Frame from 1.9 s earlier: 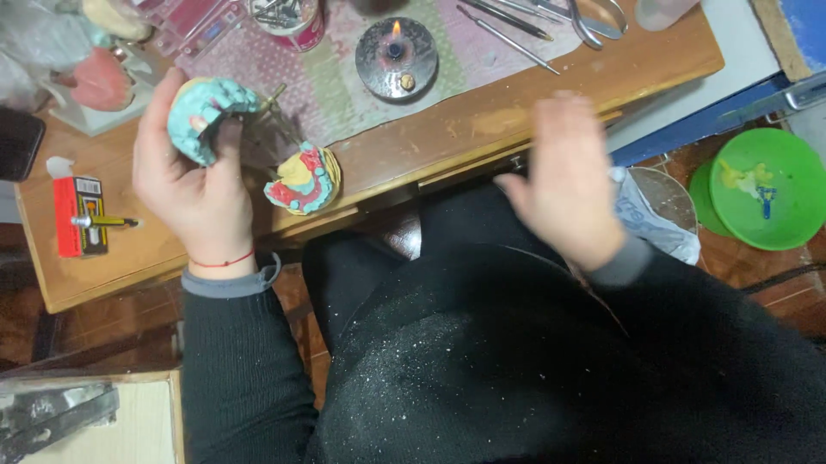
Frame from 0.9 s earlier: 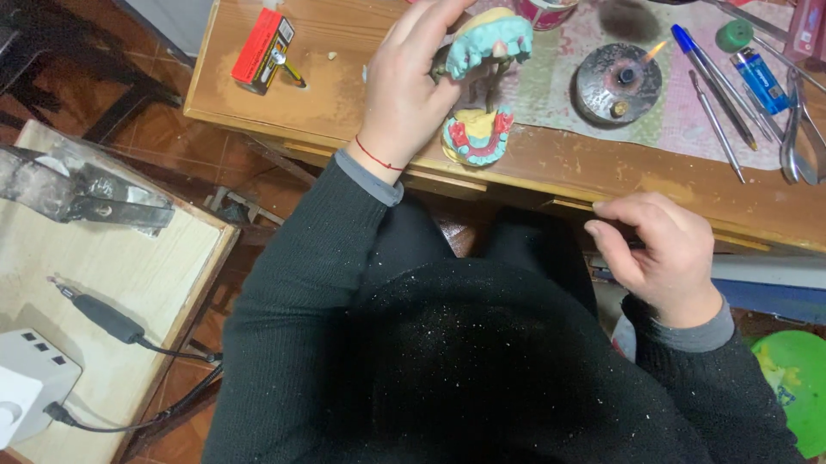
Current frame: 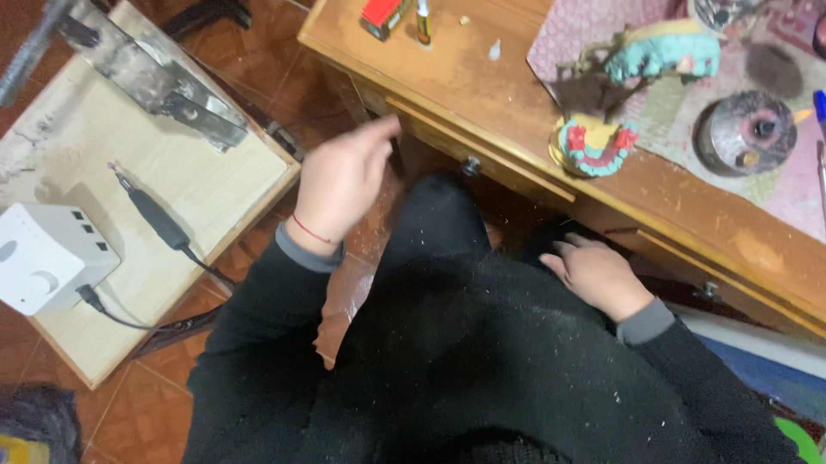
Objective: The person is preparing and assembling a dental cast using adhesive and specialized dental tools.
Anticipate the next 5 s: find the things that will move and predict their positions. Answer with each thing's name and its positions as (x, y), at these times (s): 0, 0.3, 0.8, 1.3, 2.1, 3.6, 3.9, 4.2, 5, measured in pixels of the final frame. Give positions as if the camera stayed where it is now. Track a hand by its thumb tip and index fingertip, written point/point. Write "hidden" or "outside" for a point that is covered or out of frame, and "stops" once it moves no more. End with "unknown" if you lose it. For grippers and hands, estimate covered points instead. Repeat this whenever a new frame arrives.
yellow and black glue tube: (423, 23) (423, 23) (408, 26) (392, 116) (394, 154) (430, 181) (398, 191) (412, 200) (493, 239)
small translucent glue nozzle cap: (494, 50) (482, 62) (460, 83) (436, 107) (437, 148) hidden hidden hidden hidden
left hand: (390, 145)/(394, 121) (414, 37)/outside (418, 35)/(403, 17) (397, 127)/(388, 97) (399, 165)/(399, 150) (423, 193)/(413, 165) (411, 203)/(417, 193) (424, 207)/(422, 187) (498, 249)/(508, 237)
right hand: (531, 258)/(521, 247) (463, 111)/(484, 43) (466, 49)/(478, 45) (441, 105)/(433, 92) (423, 154)/(431, 143) (446, 177)/(455, 179) (419, 199)/(438, 183) (429, 199)/(453, 202) (511, 262)/(535, 250)

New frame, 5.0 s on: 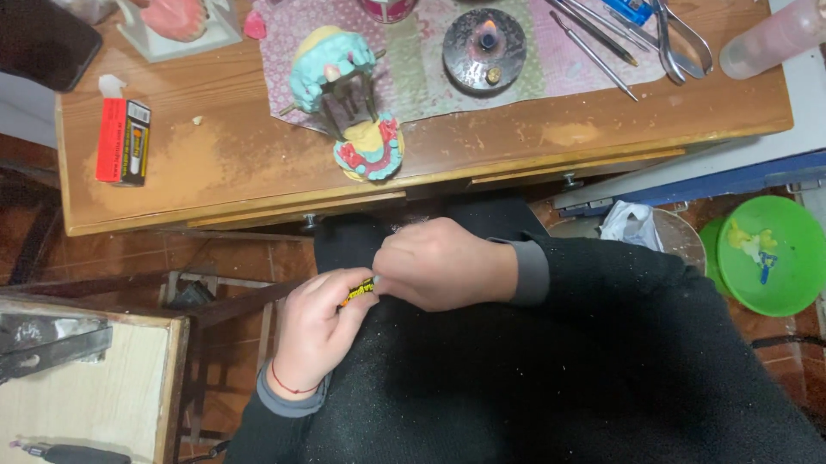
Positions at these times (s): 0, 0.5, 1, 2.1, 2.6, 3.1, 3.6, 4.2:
yellow and black glue tube: (359, 291) (349, 269) (328, 292) (310, 310) (323, 286) (326, 252) (320, 232) hidden
small translucent glue nozzle cap: hidden (370, 250) (358, 271) (329, 296) (340, 270) (363, 236) (360, 221) hidden
red cardboard glue box: (123, 140) (123, 140) hidden hidden hidden hidden (313, 235) (353, 228)
left hand: (369, 296)/(370, 281) (364, 273)/(360, 249) (348, 290)/(345, 270) (321, 319)/(306, 306) (331, 298)/(311, 284) (130, 153)/(111, 152) (282, 271)/(264, 237) (330, 280)/(312, 236)
right hand: (383, 301)/(394, 279) (556, 88)/(563, 73) (383, 265)/(372, 254) (336, 324)/(317, 289) (342, 277)/(337, 264) (363, 244)/(358, 234) (365, 224)/(382, 204) (352, 233)/(344, 220)

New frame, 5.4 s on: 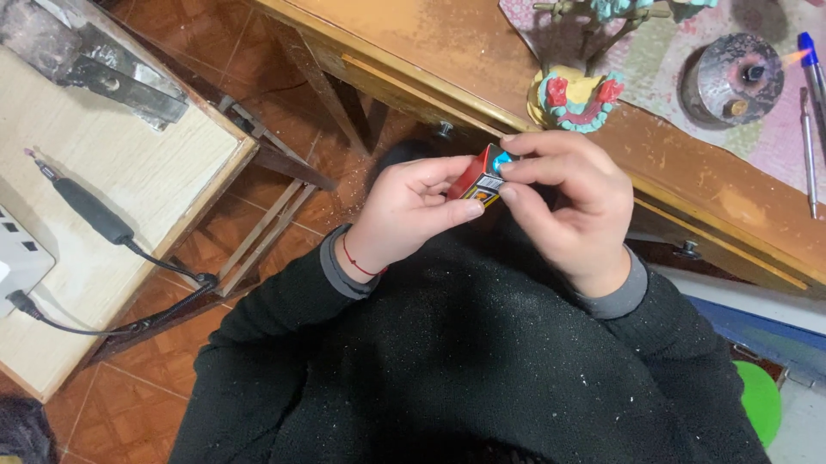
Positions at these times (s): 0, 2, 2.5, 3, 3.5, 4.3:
left hand: (474, 211)/(489, 163) (417, 170)/(415, 157) (439, 204)/(439, 186) (395, 200)/(405, 184) (460, 222)/(475, 204) outside

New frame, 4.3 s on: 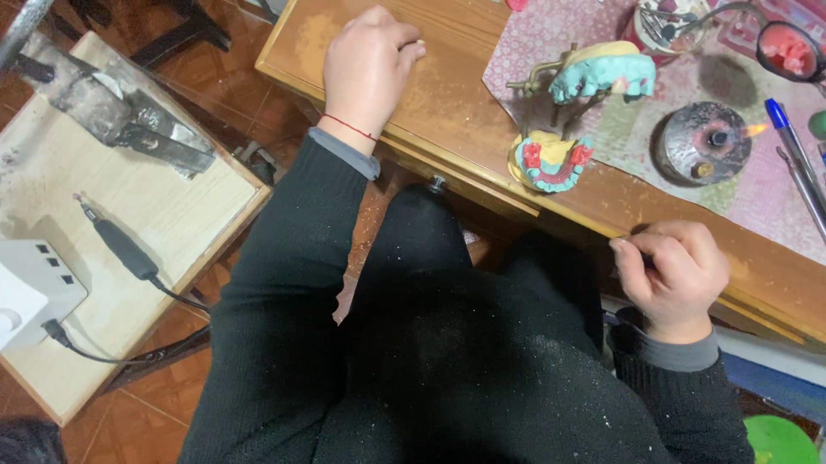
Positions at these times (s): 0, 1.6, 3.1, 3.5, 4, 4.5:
small ivory artificial tooth: (421, 43) (279, 302) hidden hidden (209, 278) (228, 293)
dental rotary handpiece with pink bur: (121, 246) (121, 246) (199, 235) (243, 245) (252, 260) (254, 261)
left hand: (424, 48)/(417, 37) (258, 356)/(241, 357) (137, 300)/(139, 298) (106, 283)/(101, 277) (149, 306)/(136, 303) (171, 337)/(152, 326)
right hand: (616, 236)/(635, 247) (447, 188)/(430, 186) (117, 233)/(130, 240) (164, 265)/(160, 253) (158, 291)/(167, 301) (172, 321)/(186, 327)

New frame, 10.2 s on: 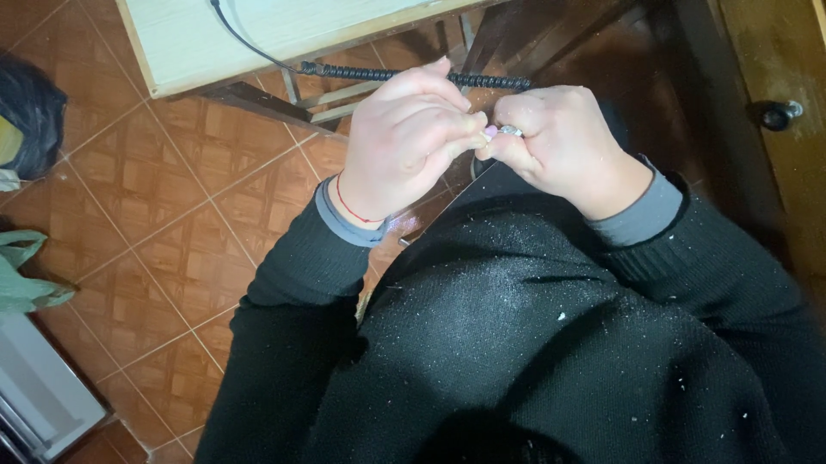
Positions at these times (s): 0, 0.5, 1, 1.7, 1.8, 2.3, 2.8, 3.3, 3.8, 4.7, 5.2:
small ivory artificial tooth: (485, 135) (488, 135) (485, 137) (491, 133) (492, 135) (498, 137) (487, 120) (481, 125) (474, 130) (484, 119) (489, 113)
dental rotary handpiece with pink bur: (515, 131) (516, 130) (514, 133) (518, 132) (519, 133) (520, 134) (557, 110) (535, 120) (541, 130) (535, 103) (552, 93)
left hand: (486, 142)/(482, 126) (488, 142)/(481, 125) (486, 143)/(483, 125) (492, 137)/(486, 125) (493, 138)/(488, 125) (496, 138)/(488, 127) (490, 125)/(485, 109) (488, 133)/(492, 121) (481, 144)/(472, 128) (487, 124)/(490, 103) (503, 103)/(504, 89)
right hand: (471, 144)/(512, 138) (471, 149)/(512, 135) (474, 141)/(516, 138) (479, 141)/(495, 146) (480, 140)/(496, 147) (483, 136)/(500, 145) (499, 124)/(493, 124) (493, 131)/(502, 133) (484, 132)/(478, 135) (491, 116)/(488, 117) (496, 102)/(499, 108)

